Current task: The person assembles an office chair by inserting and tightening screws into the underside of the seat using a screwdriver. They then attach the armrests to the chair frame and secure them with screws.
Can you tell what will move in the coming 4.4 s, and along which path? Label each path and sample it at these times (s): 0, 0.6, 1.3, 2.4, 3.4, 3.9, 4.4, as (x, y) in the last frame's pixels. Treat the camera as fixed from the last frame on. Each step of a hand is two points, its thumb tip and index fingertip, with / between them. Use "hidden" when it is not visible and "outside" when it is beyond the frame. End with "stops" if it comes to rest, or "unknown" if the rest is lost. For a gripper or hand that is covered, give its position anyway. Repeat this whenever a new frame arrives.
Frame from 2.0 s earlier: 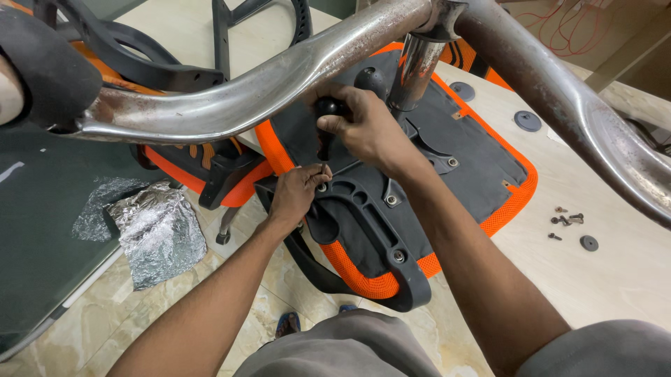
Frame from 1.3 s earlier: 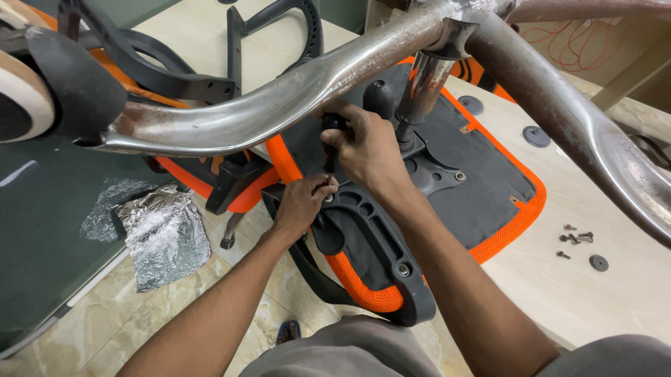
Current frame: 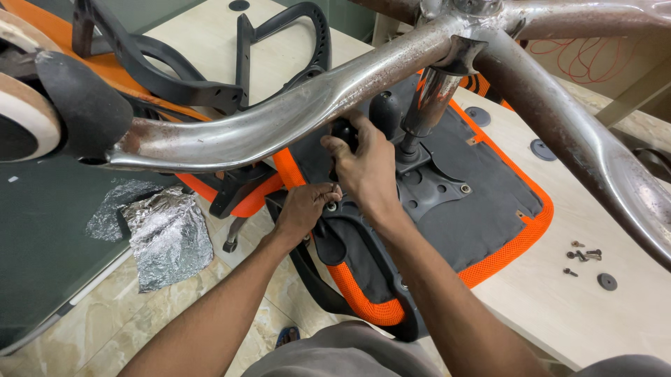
black-handled screwdriver: (340, 147) (329, 145) (337, 146) (334, 154) (330, 161) (335, 155) (331, 154)
right hand: (327, 142)/(335, 127) (317, 149)/(323, 129) (327, 142)/(338, 120) (329, 138)/(329, 106) (326, 140)/(324, 119) (331, 137)/(331, 117) (321, 132)/(318, 120)

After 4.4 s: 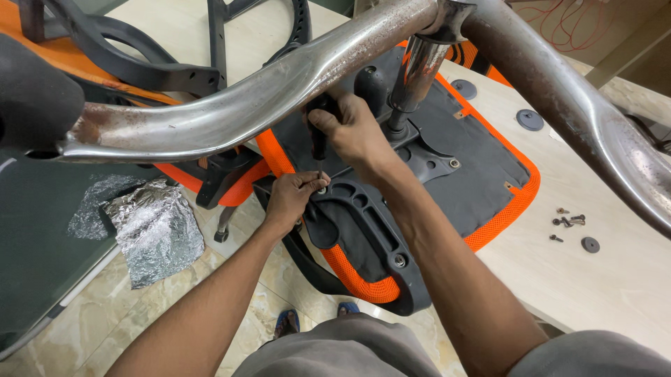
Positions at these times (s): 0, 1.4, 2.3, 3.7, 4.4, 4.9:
right hand: (307, 113)/(304, 101) (298, 115)/(294, 104) (323, 112)/(323, 94) (319, 109)/(318, 92) (327, 103)/(321, 88) (320, 117)/(305, 104)

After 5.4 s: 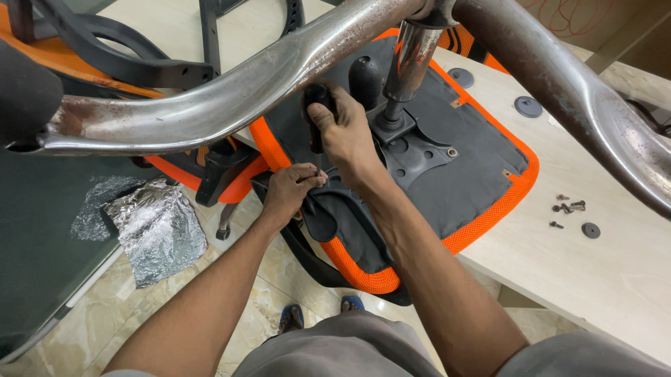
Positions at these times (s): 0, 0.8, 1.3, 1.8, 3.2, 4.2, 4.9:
black-handled screwdriver: (316, 128) (322, 125) (378, 170) (408, 206) outside stops
left hand: (325, 180)/(324, 181) (326, 179)/(324, 180) (326, 191)/(319, 176) (348, 208)/(346, 210) (404, 238)/(386, 216) (386, 243)/(328, 245) (350, 245)/(328, 257)
right hand: (309, 103)/(306, 87) (315, 102)/(317, 82) (353, 135)/(352, 105) (433, 151)/(419, 146) (546, 201)/(566, 174) (507, 151)/(514, 151) (514, 148)/(501, 157)

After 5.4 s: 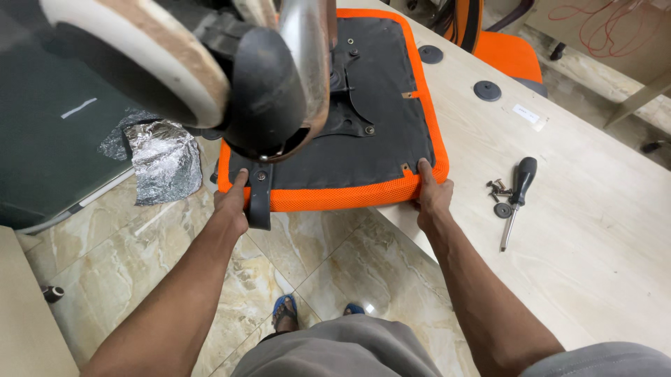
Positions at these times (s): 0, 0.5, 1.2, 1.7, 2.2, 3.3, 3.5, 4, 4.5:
orange chair seat with chrome wheeled base: (335, 113) (322, 116) (321, 115) (317, 108) (319, 116) (314, 118) (319, 120) stops
left hand: (245, 170)/(231, 188) (228, 178)/(220, 192) (255, 185)/(265, 196) (275, 178)/(255, 202) (254, 181)/(229, 217) (283, 181)/(267, 188) (292, 180)/(269, 185) (283, 178)/(264, 183) (288, 177)/(272, 185)
right hand: (421, 161)/(430, 175) (410, 133)/(426, 146) (291, 27)/(297, 3) (281, 15)/outside (283, 22)/(289, 6) (392, 100)/(426, 109) (390, 99)/(407, 118) (396, 104)/(410, 128) (398, 103)/(409, 126)

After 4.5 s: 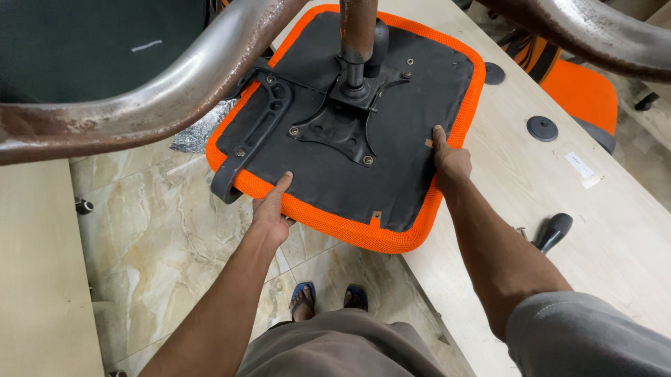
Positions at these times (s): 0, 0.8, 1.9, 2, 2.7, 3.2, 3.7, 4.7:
orange chair seat with chrome wheeled base: (344, 124) (340, 127) (295, 112) (295, 119) (287, 122) (271, 122) (276, 115) (315, 111)
left hand: (290, 176)/(277, 177) (281, 178)/(275, 184) (246, 183)/(222, 143) (245, 185)/(226, 147) (241, 200)/(216, 140) (233, 214)/(212, 144) (243, 215)/(223, 149) (226, 173)/(232, 138)
right hand: (434, 127)/(443, 155) (436, 126)/(466, 149) (301, 128)/(336, 115) (292, 107)/(318, 94) (335, 45)/(359, 42) outside outside (287, 84)/(318, 83)

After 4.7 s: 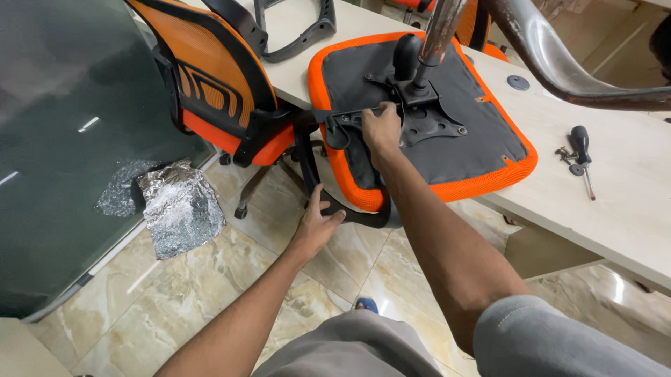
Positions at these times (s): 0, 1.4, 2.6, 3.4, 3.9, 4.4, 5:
black plastic loop armrest: (239, 23) outside outside (263, 310) (430, 332) (496, 321) (491, 277)
left hand: (342, 213)/(319, 184) (192, 50)/(226, 88) (110, 113)/(109, 100) (269, 261)/(263, 221) (405, 291)/(389, 274) (474, 264)/(457, 248) (469, 189)/(460, 207)
right hand: (366, 111)/(383, 102) (231, 29)/(251, 30) (1, 2)/outside (275, 240)/(315, 241) (469, 225)/(466, 224) (492, 237)/(491, 225) (461, 228)/(441, 253)

